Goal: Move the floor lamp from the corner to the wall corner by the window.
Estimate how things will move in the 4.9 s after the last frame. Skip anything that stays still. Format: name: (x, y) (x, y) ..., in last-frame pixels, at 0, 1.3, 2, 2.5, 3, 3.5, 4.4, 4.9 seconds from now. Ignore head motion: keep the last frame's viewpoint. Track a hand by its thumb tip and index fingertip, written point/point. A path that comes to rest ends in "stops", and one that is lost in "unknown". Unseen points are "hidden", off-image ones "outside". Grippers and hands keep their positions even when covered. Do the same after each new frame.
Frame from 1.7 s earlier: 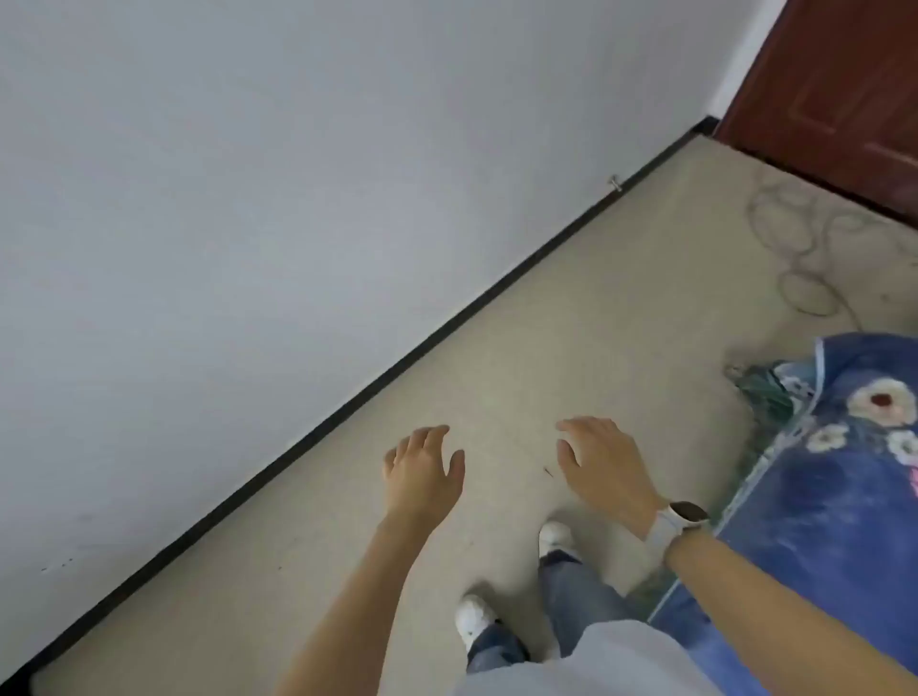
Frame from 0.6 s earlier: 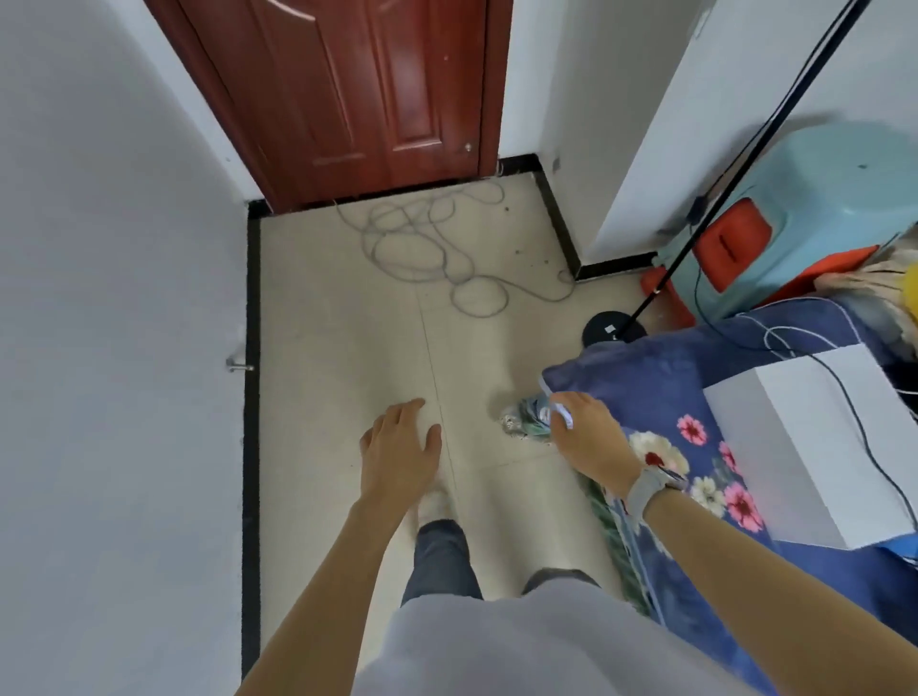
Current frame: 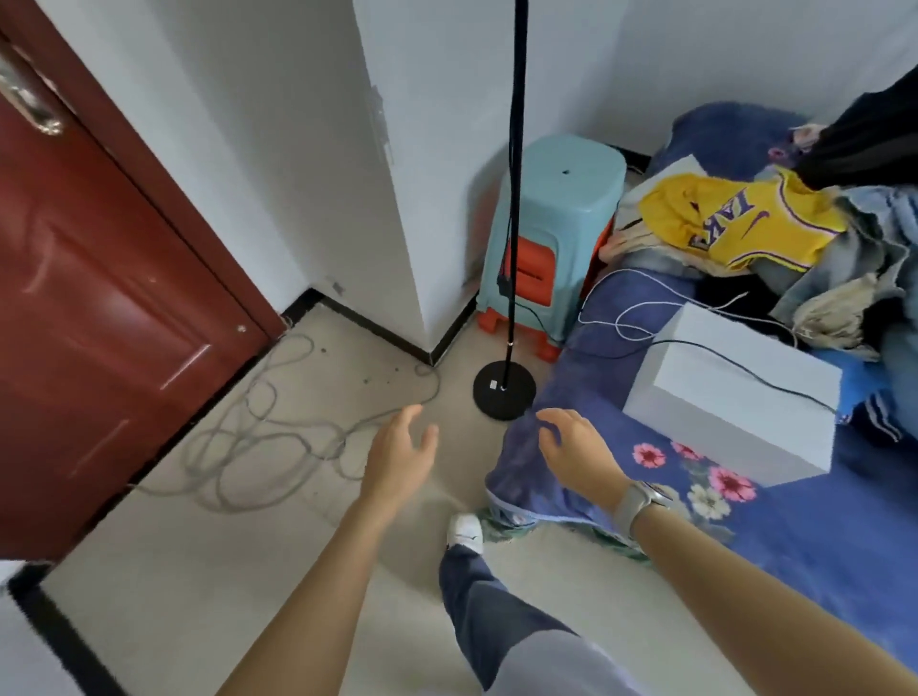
black floor lamp: (514, 230) (507, 263) (469, 275) (451, 281) (441, 223) (561, 202) hidden hidden
black lamp power cord: (674, 342) (599, 379) (568, 363) (573, 373) (583, 367) (630, 413) outside outside
left hand: (432, 427)/(419, 407) (523, 274)/(520, 268) (494, 279)/(497, 280) (476, 282)/(474, 283) (462, 230)/(454, 240) (580, 218)/(556, 241) unknown
right hand: (546, 432)/(538, 419) (521, 331)/(538, 313) (486, 314)/(485, 318) (462, 330)/(461, 331) (433, 299)/(435, 306) (514, 318)/(511, 328) outside unknown

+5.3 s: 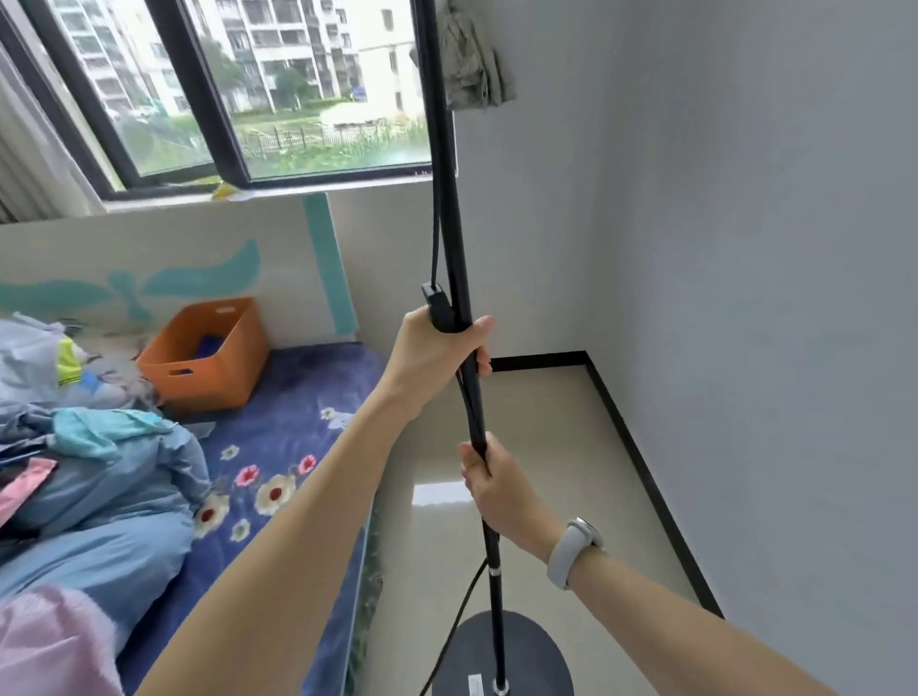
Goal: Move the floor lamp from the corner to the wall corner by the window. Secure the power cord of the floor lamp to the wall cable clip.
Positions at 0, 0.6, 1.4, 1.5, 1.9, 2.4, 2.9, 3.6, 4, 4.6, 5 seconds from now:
black floor lamp: (465, 337) (483, 203) (492, 182) (499, 186) (520, 202) (531, 257) (540, 283) (564, 257) (553, 201) (563, 193) (560, 194)
black lamp power cord: (466, 600) (487, 205) (488, 184) (496, 187) (513, 199) (525, 259) (534, 282) (547, 277) (564, 257) (567, 265) (583, 242)
left hand: (486, 322)/(482, 349) (482, 195)/(489, 209) (492, 184)/(496, 189) (499, 188)/(502, 194) (520, 209)/(520, 211) (534, 265)/(532, 270) (545, 289)/(546, 291) (551, 279)/(550, 280) (559, 223)/(560, 218) (554, 205)/(558, 200) (571, 215)/(577, 211)
right hand: (458, 445)/(468, 466) (486, 283)/(493, 290) (491, 241)/(493, 251) (495, 245)/(498, 252) (514, 257)/(516, 261) (531, 300)/(532, 304) (540, 324)/(540, 329) (560, 283)/(560, 280) (568, 218)/(565, 215) (563, 238)/(562, 243) (581, 243)/(581, 244)

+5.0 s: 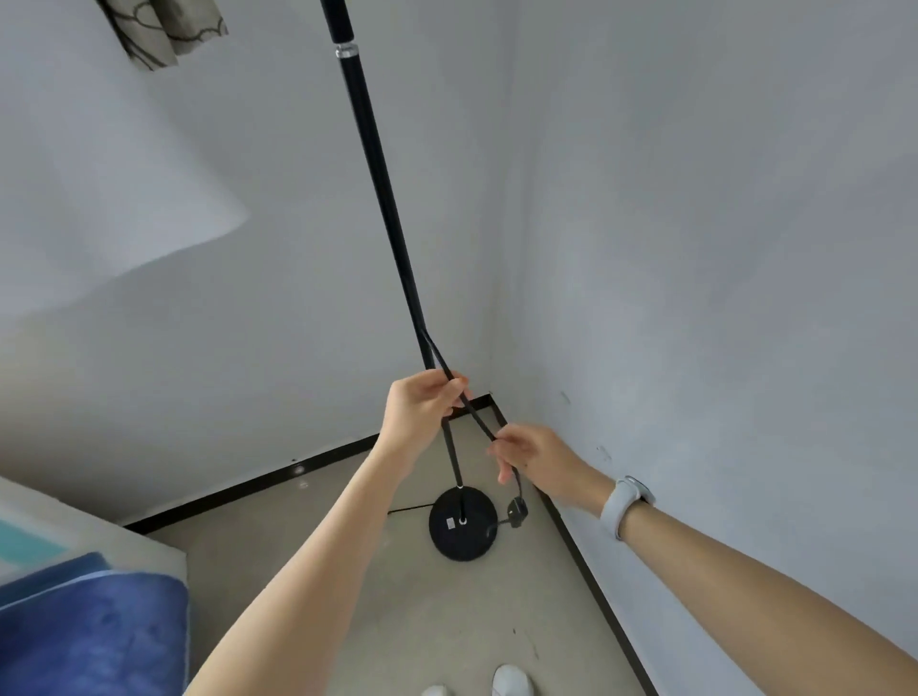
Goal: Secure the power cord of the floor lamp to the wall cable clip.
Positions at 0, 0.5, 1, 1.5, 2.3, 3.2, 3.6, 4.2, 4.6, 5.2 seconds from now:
black lamp power cord: (495, 442) (566, 429) (640, 526) outside outside (637, 542) (591, 483) (547, 473) (548, 415) (557, 400)
left hand: (457, 383)/(471, 383) (483, 402)/(474, 349) (551, 407)/(563, 411) outside/(813, 664) outside (519, 484)/(535, 464) (491, 442)/(515, 410) (504, 446)/(535, 424) (523, 406)/(526, 405) (544, 396)/(545, 393)
right hand: (492, 443)/(494, 462) (581, 439)/(569, 451) (622, 557)/(626, 540) outside outside (760, 621)/(735, 610) (694, 534)/(676, 523) (592, 487)/(585, 490) (568, 433)/(565, 429) (570, 414)/(566, 421)

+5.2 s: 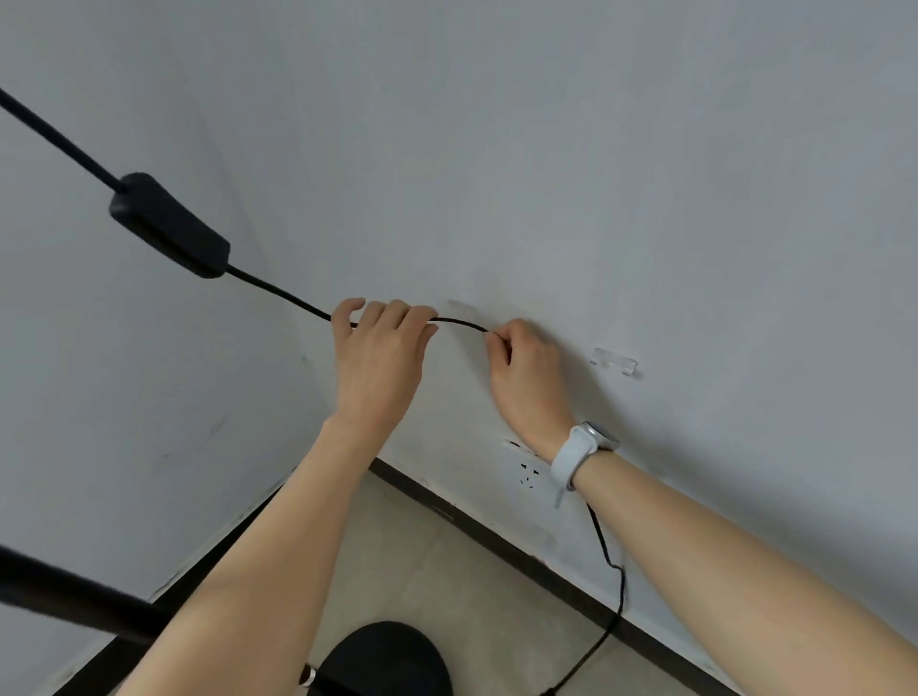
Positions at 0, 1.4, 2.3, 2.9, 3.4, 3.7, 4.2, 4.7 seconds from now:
black lamp power cord: (452, 320) (489, 322) (549, 369) (564, 361) (574, 353) (589, 358) (590, 350) (605, 347)
left hand: (421, 321)/(420, 316) (421, 316)/(424, 316) (525, 359)/(525, 359) (543, 357)/(537, 359) (544, 340)/(538, 348) (563, 348)/(556, 353) (556, 354)/(554, 341) (642, 434)/(634, 435)
right hand: (493, 331)/(492, 351) (554, 399)/(549, 409) (577, 395)/(582, 390) (651, 367)/(644, 372) (667, 363)/(675, 369) (676, 424)/(671, 424) (666, 516)/(644, 532) (648, 478)/(639, 514)

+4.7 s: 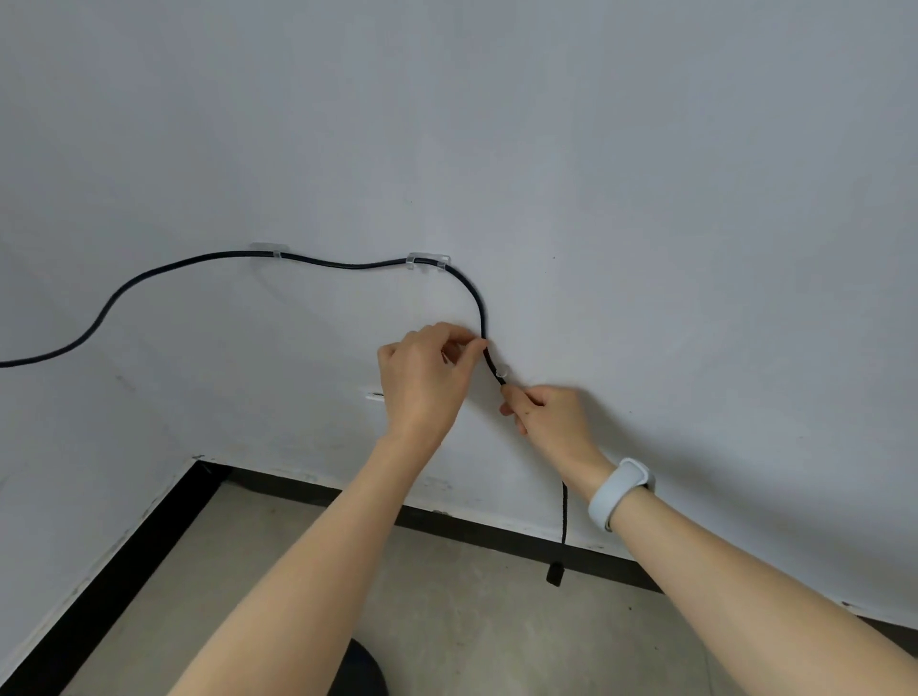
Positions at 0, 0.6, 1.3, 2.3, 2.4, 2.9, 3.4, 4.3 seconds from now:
black lamp power cord: (430, 261) (430, 256) (463, 242) (540, 381) (540, 382) (545, 381) (541, 377) (527, 375)
left hand: (480, 335)/(475, 340) (461, 348)/(460, 352) (407, 555)/(414, 570) (408, 507)/(412, 503) (410, 498)/(409, 491) (420, 486)/(406, 485) (407, 480)/(392, 468) (412, 486)/(395, 463)
right hand: (502, 381)/(499, 415) (499, 424)/(495, 447) (492, 438)/(482, 439) (461, 484)/(455, 487) (462, 487)/(456, 489) (465, 484)/(466, 488) (481, 493)/(480, 496) (483, 494)/(485, 510)

